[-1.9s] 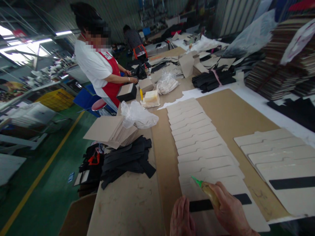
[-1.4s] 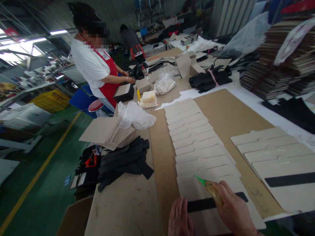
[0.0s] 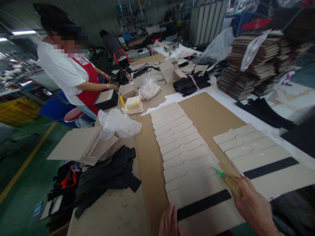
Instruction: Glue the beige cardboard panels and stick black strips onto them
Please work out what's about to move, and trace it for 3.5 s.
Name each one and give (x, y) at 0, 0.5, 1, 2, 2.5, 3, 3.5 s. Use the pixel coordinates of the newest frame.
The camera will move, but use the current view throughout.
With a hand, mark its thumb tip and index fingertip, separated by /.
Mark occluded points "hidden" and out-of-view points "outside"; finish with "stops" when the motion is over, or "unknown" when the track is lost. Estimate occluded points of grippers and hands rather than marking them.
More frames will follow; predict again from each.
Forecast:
glue bottle with green nozzle: (230, 182) (224, 186) (228, 170) (213, 174) (205, 175) (184, 183) (185, 183)
right hand: (231, 187)/(230, 180) (226, 190)/(225, 183) (225, 173)/(231, 169) unknown

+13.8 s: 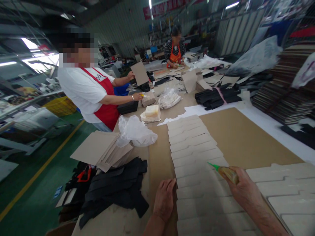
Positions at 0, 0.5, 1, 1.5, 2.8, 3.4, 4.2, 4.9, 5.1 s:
glue bottle with green nozzle: (226, 173) (221, 174) (224, 174) (233, 173) (205, 178) (192, 180) (194, 168) (195, 169) (202, 166)
right hand: (223, 173)/(228, 170) (222, 176)/(223, 171) (227, 177)/(226, 172) (236, 176)/(236, 169) (204, 180)/(205, 174) (193, 182)/(193, 177) (194, 169)/(193, 164) (199, 170)/(196, 165) (204, 168)/(202, 163)

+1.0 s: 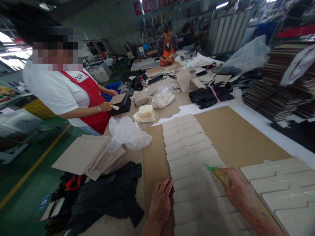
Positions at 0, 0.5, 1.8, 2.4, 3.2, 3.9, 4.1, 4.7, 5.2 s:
glue bottle with green nozzle: (220, 175) (229, 173) (203, 180) (189, 184) (191, 170) (192, 171) (199, 168) (211, 162) (221, 160)
right hand: (224, 178)/(223, 173) (232, 176)/(232, 169) (202, 183)/(202, 177) (191, 186)/(190, 180) (191, 172)/(190, 166) (196, 172)/(193, 167) (201, 170)/(199, 165) (214, 165)/(213, 160) (223, 161)/(223, 157)

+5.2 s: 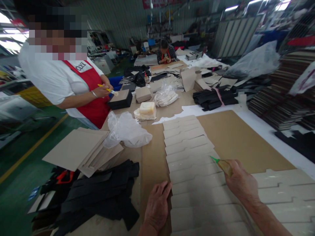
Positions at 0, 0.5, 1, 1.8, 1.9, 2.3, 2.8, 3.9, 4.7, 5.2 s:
glue bottle with green nozzle: (223, 166) (221, 168) (223, 166) (218, 154) (218, 154) (212, 157) (197, 161) (179, 167) (183, 156) (182, 153)
right hand: (226, 168)/(226, 163) (225, 170)/(226, 165) (221, 166)/(226, 163) (219, 156)/(221, 153) (218, 157)/(220, 153) (213, 160)/(213, 155) (200, 162)/(200, 158) (183, 169)/(180, 164) (183, 157)/(184, 154) (184, 155)/(182, 151)

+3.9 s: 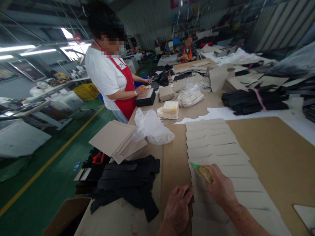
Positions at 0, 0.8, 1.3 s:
glue bottle with green nozzle: (204, 172) (209, 161) (208, 158)
right hand: (208, 176)/(205, 169) (209, 163)/(210, 159) (209, 161)/(207, 156)

